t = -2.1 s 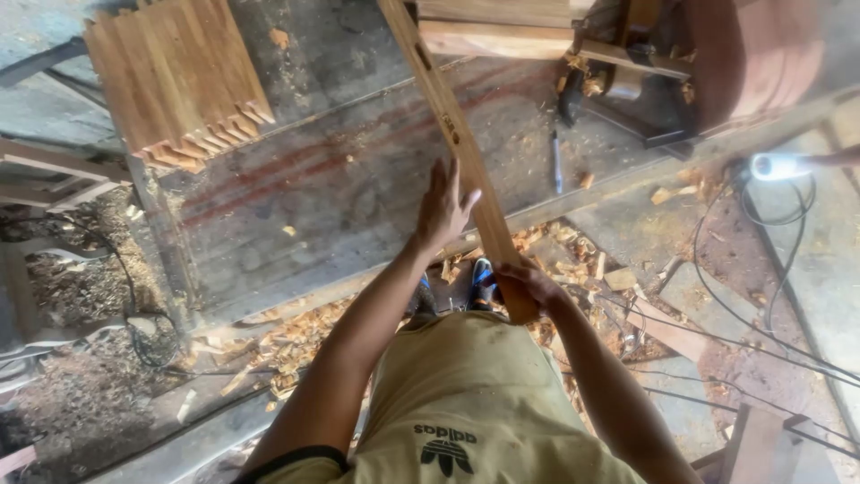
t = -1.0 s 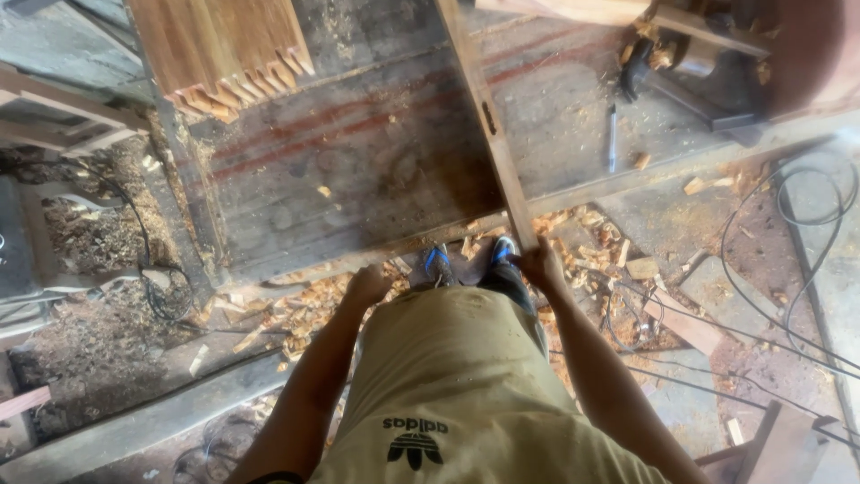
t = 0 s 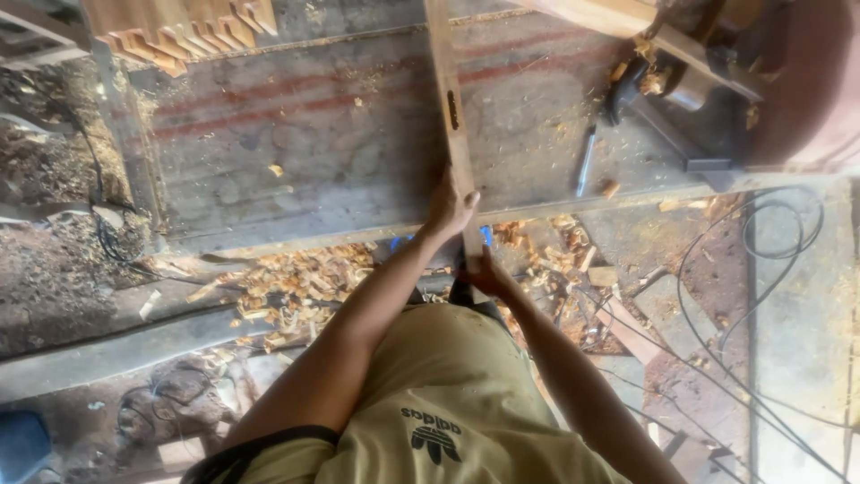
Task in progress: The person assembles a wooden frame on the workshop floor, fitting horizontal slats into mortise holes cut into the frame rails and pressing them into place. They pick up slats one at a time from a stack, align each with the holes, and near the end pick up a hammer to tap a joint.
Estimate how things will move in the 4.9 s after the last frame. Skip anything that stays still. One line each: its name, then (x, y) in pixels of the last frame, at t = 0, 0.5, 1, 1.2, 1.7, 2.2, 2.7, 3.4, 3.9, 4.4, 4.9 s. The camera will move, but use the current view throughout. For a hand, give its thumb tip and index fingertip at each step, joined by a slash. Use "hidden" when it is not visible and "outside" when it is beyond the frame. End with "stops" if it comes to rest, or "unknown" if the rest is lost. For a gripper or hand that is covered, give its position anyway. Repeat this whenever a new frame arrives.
long brown mortised rail: (447, 81) (453, 80) (451, 75) (456, 73) (456, 77) (448, 73) (453, 79) (460, 75) (459, 64) stops
left hand: (479, 187)/(451, 161) (475, 175)/(452, 144) (484, 245)/(460, 215) (471, 281)/(462, 279) (375, 272)/(365, 270) (343, 255)/(332, 255) (343, 239)/(333, 235) (337, 256)/(329, 256) (355, 205)/(340, 220) (373, 282)/(364, 299) (391, 258)/(389, 250)
right hand: (452, 272)/(476, 243) (469, 295)/(472, 272) (483, 270)/(473, 274) (497, 271)/(486, 275) (468, 280)/(479, 265) (446, 276)/(477, 257) (450, 271)/(473, 266) (466, 255)/(488, 251) outside outside outside

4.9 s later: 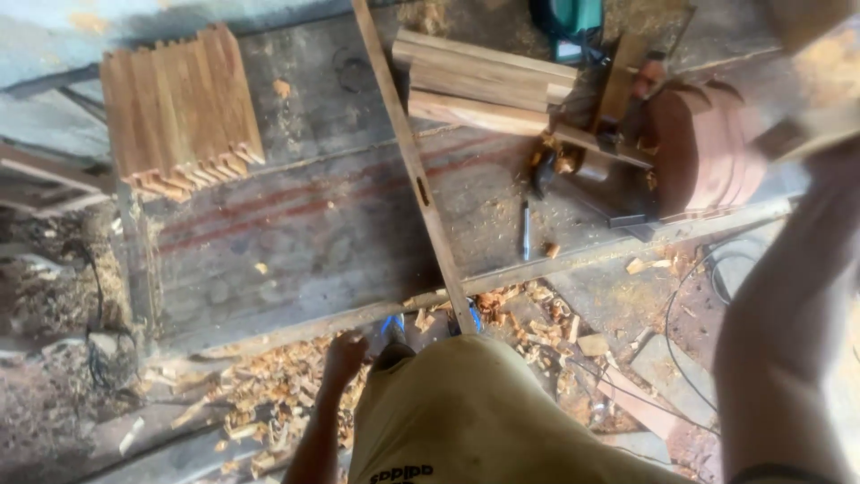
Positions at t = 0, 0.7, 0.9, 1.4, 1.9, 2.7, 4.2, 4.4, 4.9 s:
long yellowish mortised rail: (813, 132) (544, 177) (446, 170) (332, 193) (331, 196) (308, 192) (295, 198) (298, 197) (291, 195)
left hand: (371, 334)/(369, 327) (412, 291)/(412, 248) (413, 259)/(411, 225) (386, 253)/(359, 224) (354, 263)/(331, 237) (353, 312)/(338, 311) (335, 313)/(313, 304) (334, 293)/(309, 286) (325, 291)/(303, 282)
right hand: (784, 131)/(773, 135) (520, 288)/(522, 271) (468, 368)/(473, 324) (388, 339)/(401, 311) (426, 315)/(459, 293) (434, 331)/(445, 327) (429, 336)/(442, 339) (421, 332)/(448, 320) (435, 358)/(451, 344)

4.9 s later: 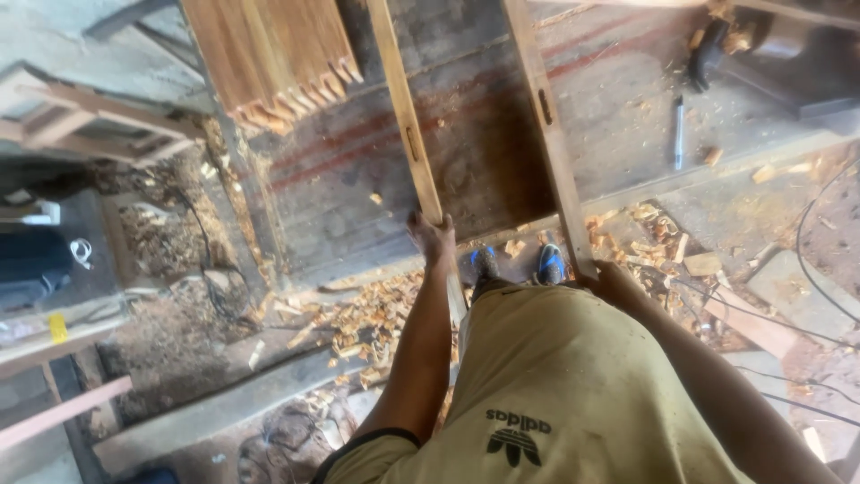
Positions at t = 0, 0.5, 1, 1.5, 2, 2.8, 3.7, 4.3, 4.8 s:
left hand: (446, 215)/(422, 207) (448, 219)/(420, 212) (466, 266)/(431, 251) (466, 278)/(446, 276) (461, 240)/(436, 234) (460, 243)/(431, 234) (453, 239)/(432, 232) (457, 245)/(429, 232) (458, 245)/(429, 232)
right hand: (571, 278)/(583, 264) (570, 280)/(581, 262) (580, 268)/(587, 257) (591, 250)/(585, 244) (558, 256)/(573, 247) (558, 256)/(570, 253) (562, 276)/(574, 271) (556, 276)/(576, 268) (574, 267)/(578, 259)

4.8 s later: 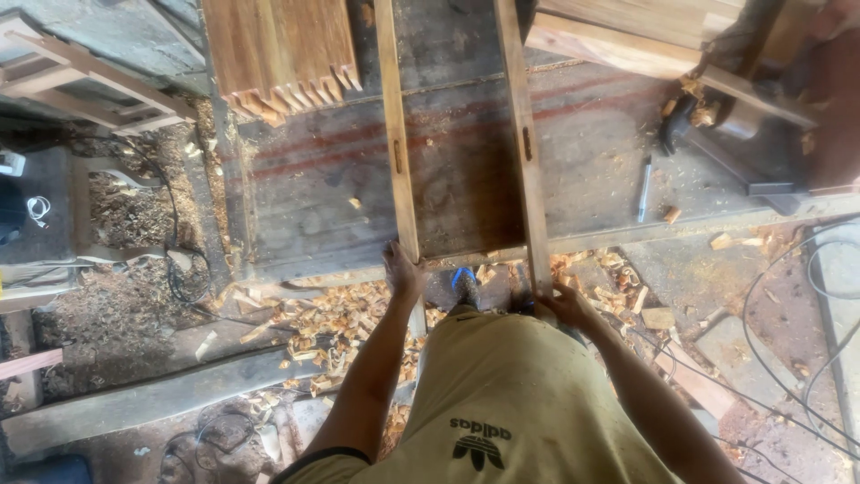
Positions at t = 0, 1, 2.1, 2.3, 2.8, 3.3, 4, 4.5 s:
short pale wooden slat: hidden hidden outside (726, 133) (414, 193) (328, 198) (328, 216) (328, 216)
tenoned slat with reddish end: (347, 30) (347, 30) (347, 30) (347, 30) (347, 30) (347, 30) (343, 12) (358, 50)
left hand: (425, 258)/(398, 240) (437, 326)/(397, 326) (523, 330)/(489, 321) (678, 306)/(614, 230) (455, 271)/(423, 258) (345, 249)/(335, 250) (351, 55)/(349, 57) (297, 104)/(310, 127)
right hand: (532, 296)/(537, 289) (663, 267)/(687, 251) (841, 136)/(830, 142) (639, 219)/(655, 193) (569, 268)/(574, 248) (789, 235)/(785, 243) (642, 329)/(636, 340) (560, 150)/(572, 135)

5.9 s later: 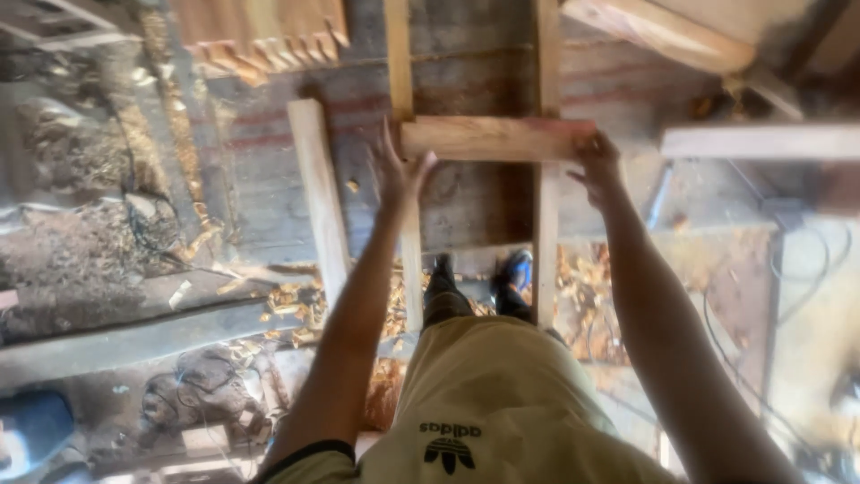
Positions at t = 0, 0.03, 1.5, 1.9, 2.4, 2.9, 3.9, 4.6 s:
long yellowish mortised rail: (402, 105) (402, 105) (384, 113) (380, 105) (380, 105) (380, 105) (380, 105) (372, 116)
tenoned slat with reddish end: (497, 138) (500, 139) (470, 140) (465, 143) (471, 137) (492, 138) (477, 138) (465, 138)
left hand: (433, 154)/(384, 129) (437, 165)/(381, 141) (399, 188)/(372, 157) (446, 180)/(424, 139) (531, 147)/(554, 101) (531, 144)/(550, 115) (518, 173)/(519, 104) (393, 185)/(360, 149)
right hand: (577, 143)/(583, 133) (576, 146)/(582, 139) (482, 162)/(473, 123) (518, 223)/(577, 187) (525, 259)/(546, 253) (557, 257)/(561, 252) (542, 255)/(584, 230) (534, 169)/(556, 140)

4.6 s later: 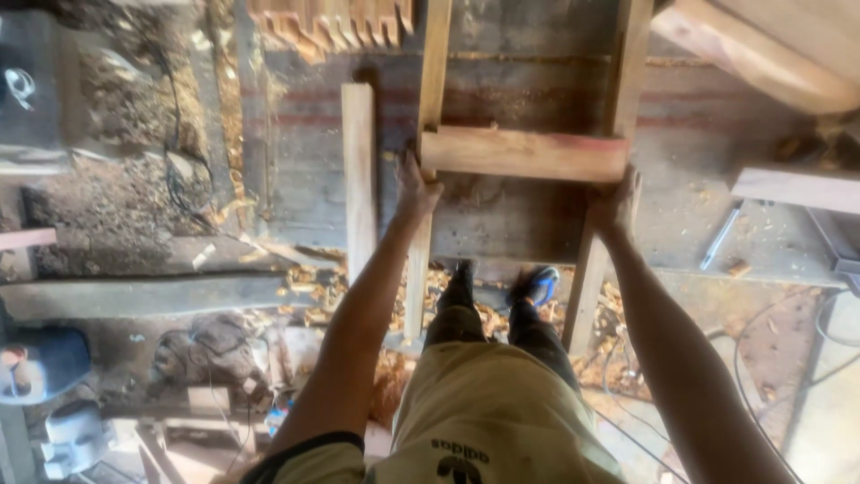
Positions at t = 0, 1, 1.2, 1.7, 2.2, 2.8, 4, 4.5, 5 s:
long yellowish mortised rail: (430, 118) (439, 96) (438, 101) (439, 101) (440, 106) (438, 110) (433, 112) (433, 103) (433, 103)
left hand: (439, 190)/(411, 149) (457, 161)/(429, 124) (456, 166)/(431, 133) (455, 161)/(429, 132) (450, 167)/(429, 139) (455, 174)/(418, 141) (435, 234)/(416, 208) (433, 348)/(412, 325) (440, 430)/(432, 414)
right hand: (589, 196)/(618, 169) (598, 173)/(636, 138) (597, 180)/(633, 151) (601, 177)/(635, 148) (601, 186)/(625, 156) (599, 183)/(639, 147) (578, 272)/(602, 241) (661, 292)/(664, 280) outside

